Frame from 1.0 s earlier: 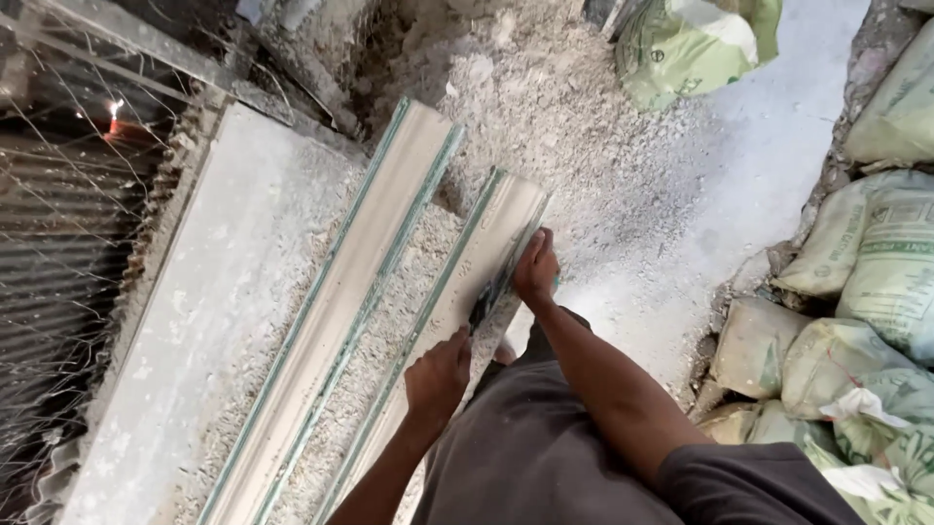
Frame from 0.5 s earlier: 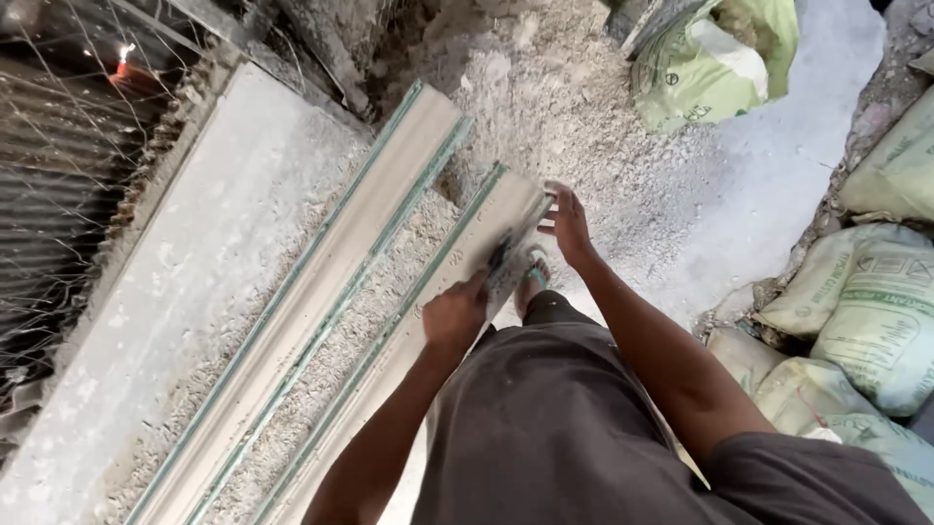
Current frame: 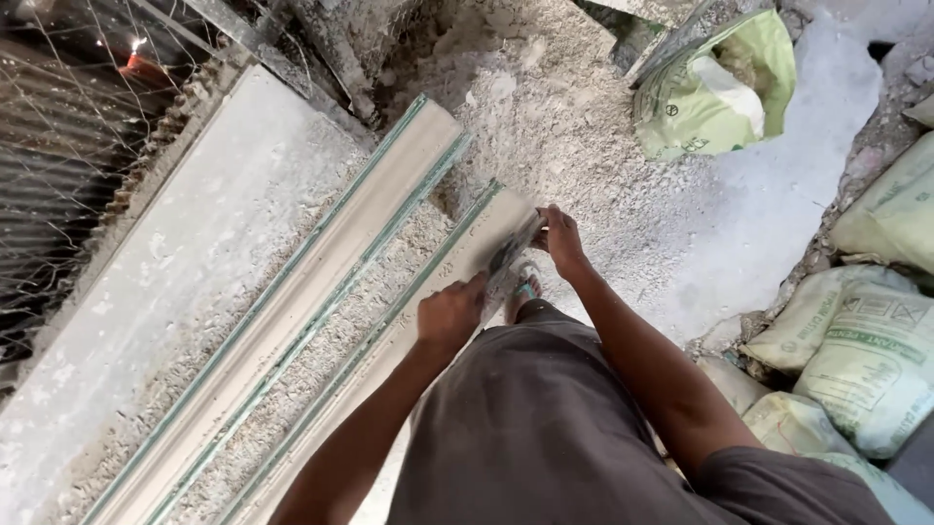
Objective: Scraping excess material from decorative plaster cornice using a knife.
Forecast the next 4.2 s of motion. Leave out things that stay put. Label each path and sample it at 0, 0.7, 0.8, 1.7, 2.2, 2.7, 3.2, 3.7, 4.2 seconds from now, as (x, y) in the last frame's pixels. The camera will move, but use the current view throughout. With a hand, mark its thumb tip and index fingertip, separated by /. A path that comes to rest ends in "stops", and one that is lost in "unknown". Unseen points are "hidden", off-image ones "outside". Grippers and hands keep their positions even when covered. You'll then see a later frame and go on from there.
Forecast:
dark-handled scraping knife: (504, 257) (513, 241) (503, 252) (459, 306) (479, 287) (501, 265) (432, 249) (451, 314) (374, 399)
left hand: (481, 297)/(487, 275) (491, 272)/(494, 256) (479, 293)/(483, 276) (424, 353)/(432, 319) (438, 323)/(450, 298) (496, 310)/(501, 291) (432, 283)/(415, 247) (442, 349)/(428, 337) (395, 423)/(389, 424)
right hand: (554, 208)/(534, 214) (554, 210)/(532, 215) (556, 207)/(533, 214) (564, 213)/(544, 221) (566, 229)/(547, 232) (557, 241)/(551, 243) (592, 253)/(594, 242) (551, 308)/(540, 304) (462, 326)/(474, 327)

